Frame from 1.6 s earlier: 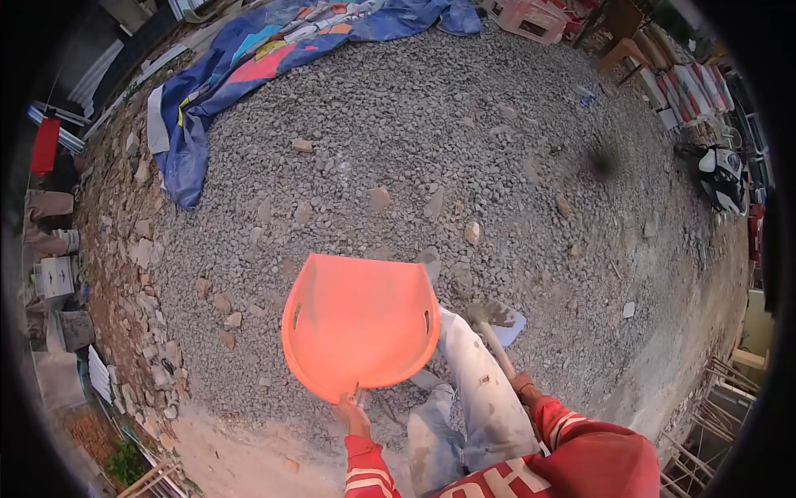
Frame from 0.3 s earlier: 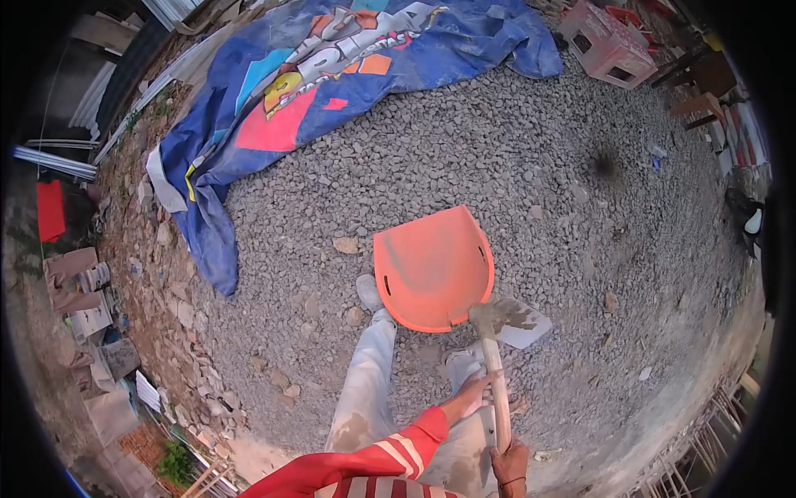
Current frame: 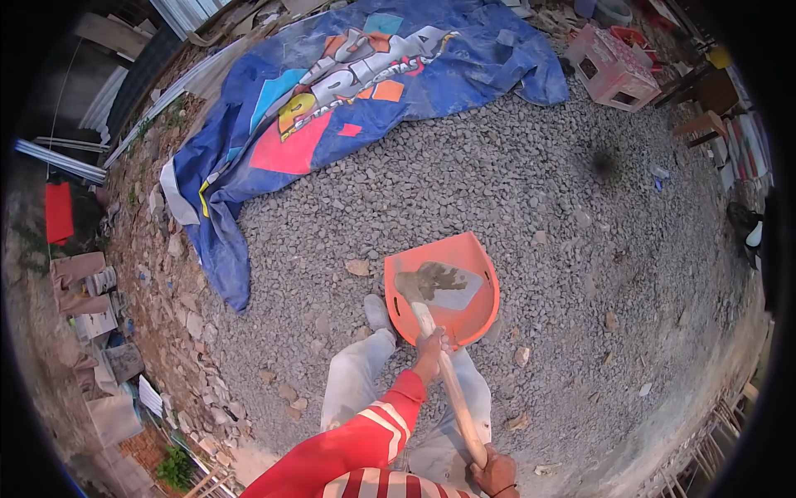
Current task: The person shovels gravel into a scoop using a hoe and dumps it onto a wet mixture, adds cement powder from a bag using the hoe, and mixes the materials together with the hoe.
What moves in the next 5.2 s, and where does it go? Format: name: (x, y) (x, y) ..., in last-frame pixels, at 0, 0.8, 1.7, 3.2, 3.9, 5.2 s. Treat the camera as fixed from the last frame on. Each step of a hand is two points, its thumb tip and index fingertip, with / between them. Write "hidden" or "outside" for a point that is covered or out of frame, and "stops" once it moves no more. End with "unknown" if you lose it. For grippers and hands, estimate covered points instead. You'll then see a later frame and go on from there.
wooden-handled hoe: (444, 364) (319, 156) (343, 199) (396, 278) (335, 222) (409, 191)
left hand: (446, 329)/(442, 331) (321, 137)/(320, 138) (352, 190)/(343, 193) (404, 267)/(399, 265) (335, 209)/(329, 212) (421, 179)/(410, 177)
right hand: (471, 466)/(482, 454) (340, 219)/(345, 202) (367, 263)/(373, 254) (417, 364)/(422, 359) (373, 286)/(374, 278) (397, 258)/(402, 252)

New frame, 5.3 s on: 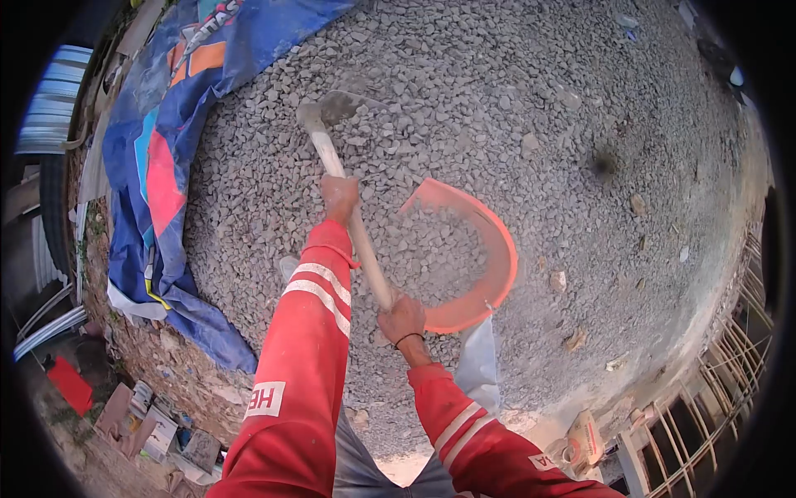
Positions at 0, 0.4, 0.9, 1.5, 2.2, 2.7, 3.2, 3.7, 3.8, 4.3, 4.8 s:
wooden-handled hoe: (347, 205) (399, 314) (257, 158) (334, 234) (286, 169) (291, 246) (426, 311) (393, 208) (364, 175) (404, 249) (520, 306)
left hand: (353, 176)/(338, 180) (411, 285)/(404, 287) (239, 123)/(226, 125) (336, 207)/(332, 214) (284, 173)/(268, 163) (297, 220)/(287, 224) (429, 279)/(418, 284) (411, 207)/(374, 198) (368, 160)/(336, 151) (414, 238)/(397, 238) (526, 302)/(504, 303)
right hand: (383, 307)/(386, 294) (479, 396)/(482, 391) (291, 261)/(294, 250) (391, 330)/(391, 317) (320, 315)/(319, 304) (319, 336)/(322, 335) (471, 406)/(474, 402) (443, 357)/(448, 348) (390, 297)/(393, 290) (414, 344)/(421, 346) (562, 381)/(566, 370)

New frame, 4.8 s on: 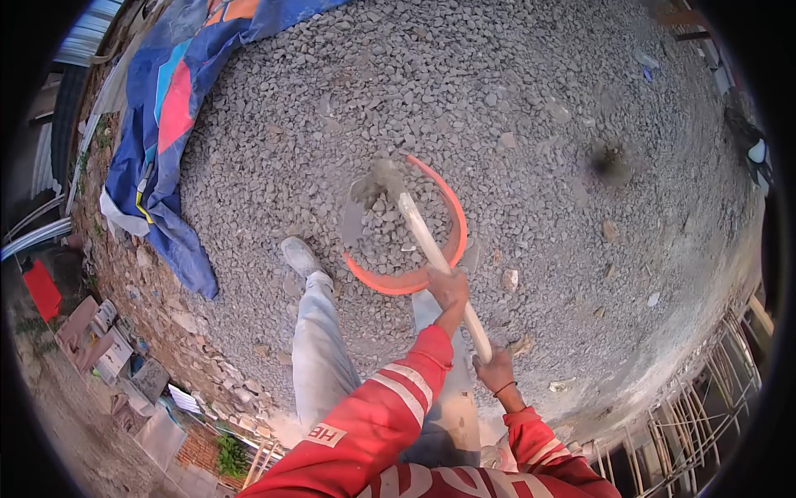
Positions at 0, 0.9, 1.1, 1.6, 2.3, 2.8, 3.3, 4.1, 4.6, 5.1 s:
orange plastic scoop: (405, 228) (398, 226) (399, 225) (401, 227) (396, 225) (397, 224) (389, 233) (378, 296) outside outside
wooden-handled hoe: (440, 265) (443, 155) (443, 155) (443, 155) (443, 155) (443, 155) (443, 155) (443, 155) hidden hidden
small white scrap: (408, 248) hidden hidden (405, 253) (301, 215) (287, 213) (287, 213) hidden hidden hidden
left hand: (455, 271)/(435, 267) (410, 264)/(399, 248) (413, 259)/(398, 248) (412, 254)/(398, 249) (344, 263)/(343, 265) (359, 263)/(359, 264) (330, 240)/(336, 243) (298, 340)/(310, 323) outside outside
right hand: (475, 357)/(482, 349) (436, 204)/(452, 193) (439, 199)/(455, 195) (441, 198)/(456, 196) (438, 197)/(446, 207) (436, 196)/(440, 213) (442, 213)/(440, 234) (491, 315)/(485, 322) outside outside

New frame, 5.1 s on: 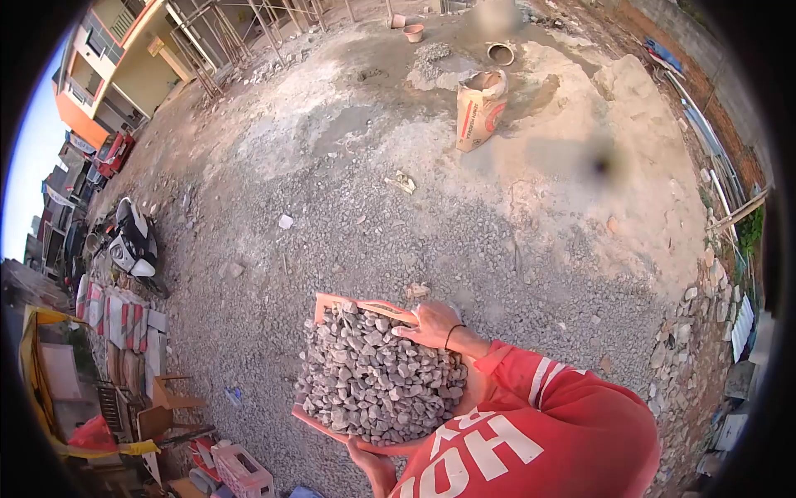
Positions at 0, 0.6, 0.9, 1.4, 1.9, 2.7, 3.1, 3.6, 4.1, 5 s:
orange plastic scoop: (386, 376) (385, 124) (376, 65) (414, 20) (433, 17) (435, 57) (451, 60) (470, 51) (471, 53) (467, 38)
left hand: (348, 439)/(363, 436) (346, 158)/(346, 164) (345, 80)/(345, 86) (392, 21)/(389, 27) (416, 15)/(412, 20) (430, 47)/(424, 51) (441, 51)/(438, 55) (456, 48)/(456, 52) (460, 45)/(458, 49) (451, 37)/(453, 39)
right hand: (398, 333)/(420, 323) (423, 109)/(442, 119) (415, 60)/(426, 70) (442, 21)/(441, 24) (457, 18)/(456, 23) (453, 59)/(447, 61) (471, 61)/(467, 63) (489, 50)/(490, 54) (488, 56)/(488, 60) (484, 36)/(488, 40)

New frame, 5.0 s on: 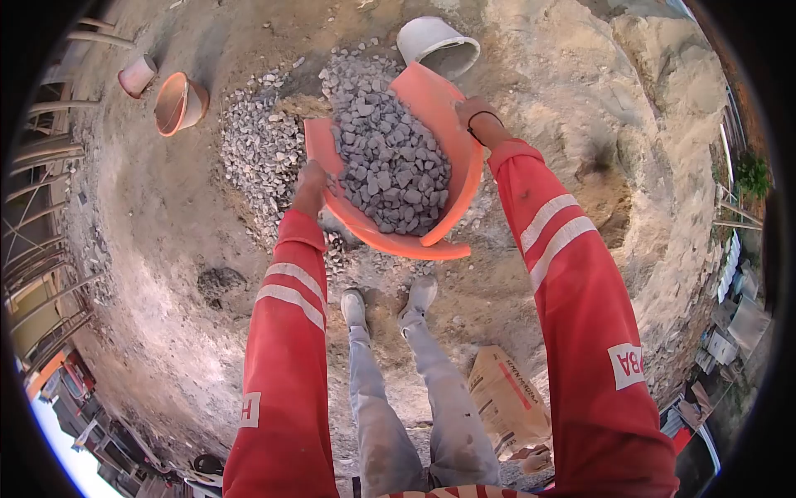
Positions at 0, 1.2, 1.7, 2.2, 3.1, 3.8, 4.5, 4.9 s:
orange plastic scoop: (396, 168) (484, 362) (403, 438) (291, 397) (369, 456) stops
wooden-handled hoe: hidden hidden hidden (498, 486) (498, 486) (498, 486) (509, 491) (526, 495)
left hand: (317, 159)/(331, 172) (361, 387)/(361, 379) (276, 417)/(275, 406) outside outside outside outside outside
right hand: (453, 108)/(465, 110) (545, 478)/(541, 477) outside (297, 475)/(297, 473) outside outside (513, 492)/(513, 493) outside

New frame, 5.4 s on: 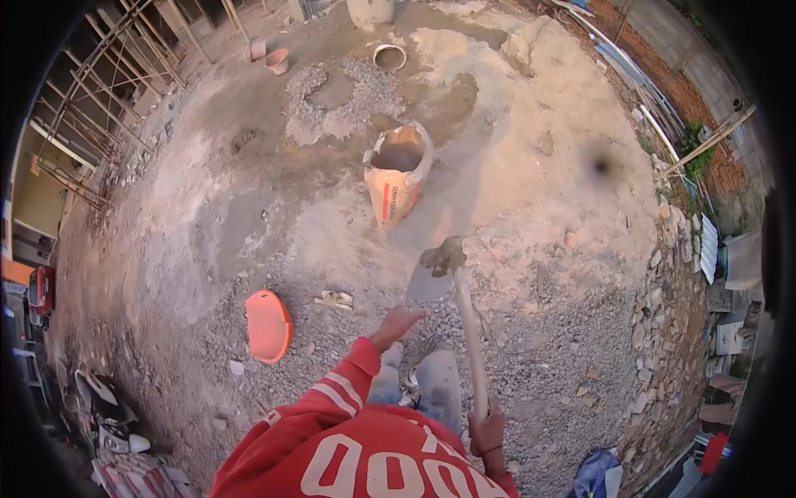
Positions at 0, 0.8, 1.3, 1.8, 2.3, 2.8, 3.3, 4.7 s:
wooden-handled hoe: (470, 330) (429, 195) (423, 197) (411, 193) (396, 183) (389, 163) (384, 116) (349, 43)
left hand: (421, 311)/(419, 308) (417, 148)/(418, 152) (403, 162)/(406, 165) (392, 158)/(395, 161) (384, 160)/(386, 165) (292, 192)/(294, 193) (274, 229)/(275, 231) (310, 45)/(313, 50)
right hand: (472, 414)/(484, 400) (488, 197)/(486, 196) (470, 196)/(469, 195) (441, 187)/(445, 190) (392, 162)/(399, 166) (379, 160)/(381, 163) (380, 105)/(381, 107) (332, 14)/(339, 20)

